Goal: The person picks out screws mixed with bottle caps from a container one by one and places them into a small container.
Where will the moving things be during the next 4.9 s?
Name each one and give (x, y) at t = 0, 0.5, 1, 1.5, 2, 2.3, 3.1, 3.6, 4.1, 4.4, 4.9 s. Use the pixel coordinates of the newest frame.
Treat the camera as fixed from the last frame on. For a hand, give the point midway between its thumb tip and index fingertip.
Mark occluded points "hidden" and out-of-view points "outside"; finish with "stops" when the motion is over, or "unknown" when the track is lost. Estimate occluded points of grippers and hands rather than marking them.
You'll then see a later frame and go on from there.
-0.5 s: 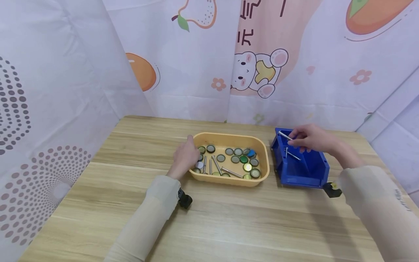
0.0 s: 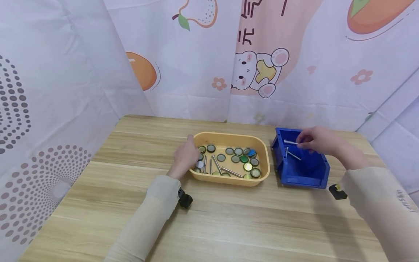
silver screw: (291, 143) (290, 158) stops
right hand: (303, 146) (303, 142) (288, 138) (263, 145) (240, 166) (237, 173) (238, 176) (237, 172) (238, 178) (239, 178) (240, 173)

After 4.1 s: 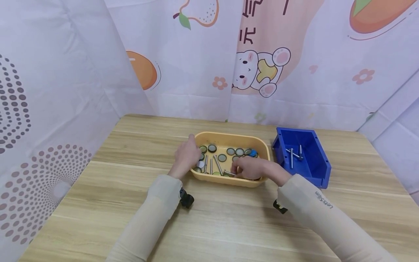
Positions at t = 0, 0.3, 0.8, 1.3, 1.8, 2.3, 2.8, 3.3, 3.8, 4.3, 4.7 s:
silver screw: (231, 173) (232, 173) (234, 166) (236, 156) (248, 140) (272, 132) (292, 135) (295, 160) (295, 164) stops
right hand: (238, 178) (239, 178) (241, 173) (245, 163) (257, 148) (281, 138) (300, 142) (301, 148) (290, 138) (254, 142) (228, 162)

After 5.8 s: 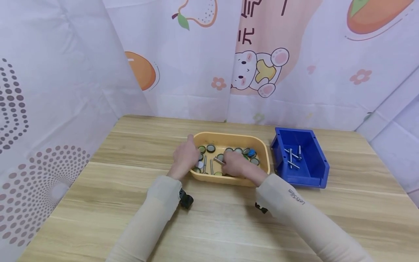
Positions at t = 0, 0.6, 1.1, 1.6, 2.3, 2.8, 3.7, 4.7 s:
silver screw: (220, 162) (223, 164) (228, 162) (230, 161) (232, 151) (238, 144) (276, 134) (295, 154)
right hand: (227, 168) (230, 165) (236, 165) (237, 167) (240, 157) (246, 150) (284, 140) (299, 140)

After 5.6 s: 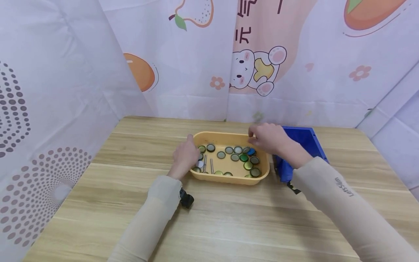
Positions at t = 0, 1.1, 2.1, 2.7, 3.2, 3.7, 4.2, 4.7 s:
silver screw: (205, 164) (206, 166) (214, 167) (213, 167) (217, 161) (219, 163) (220, 153) (227, 148)
right hand: (255, 140) (215, 165) (221, 171) (223, 171) (226, 164) (229, 165) (230, 160) (237, 154)

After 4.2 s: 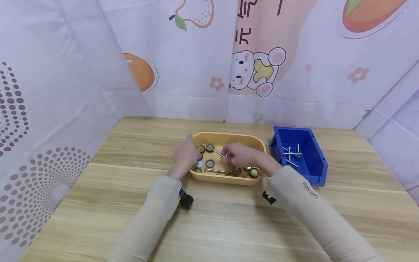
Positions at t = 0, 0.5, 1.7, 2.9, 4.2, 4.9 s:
silver screw: (219, 154) (227, 149) (268, 127) (289, 152) stops
right hand: (229, 160) (236, 155) (275, 134) (302, 146) (238, 154) (221, 172)

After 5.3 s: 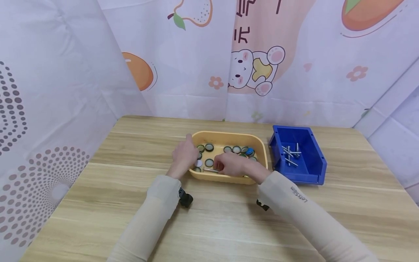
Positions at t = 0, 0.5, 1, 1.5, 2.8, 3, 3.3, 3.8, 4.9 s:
silver screw: (213, 171) (215, 172) (216, 172) (217, 170) (223, 150) (227, 145) (238, 138) (259, 127) (291, 134)
right hand: (220, 173) (223, 171) (226, 173) (225, 173) (231, 157) (235, 153) (245, 145) (266, 135) (300, 144)

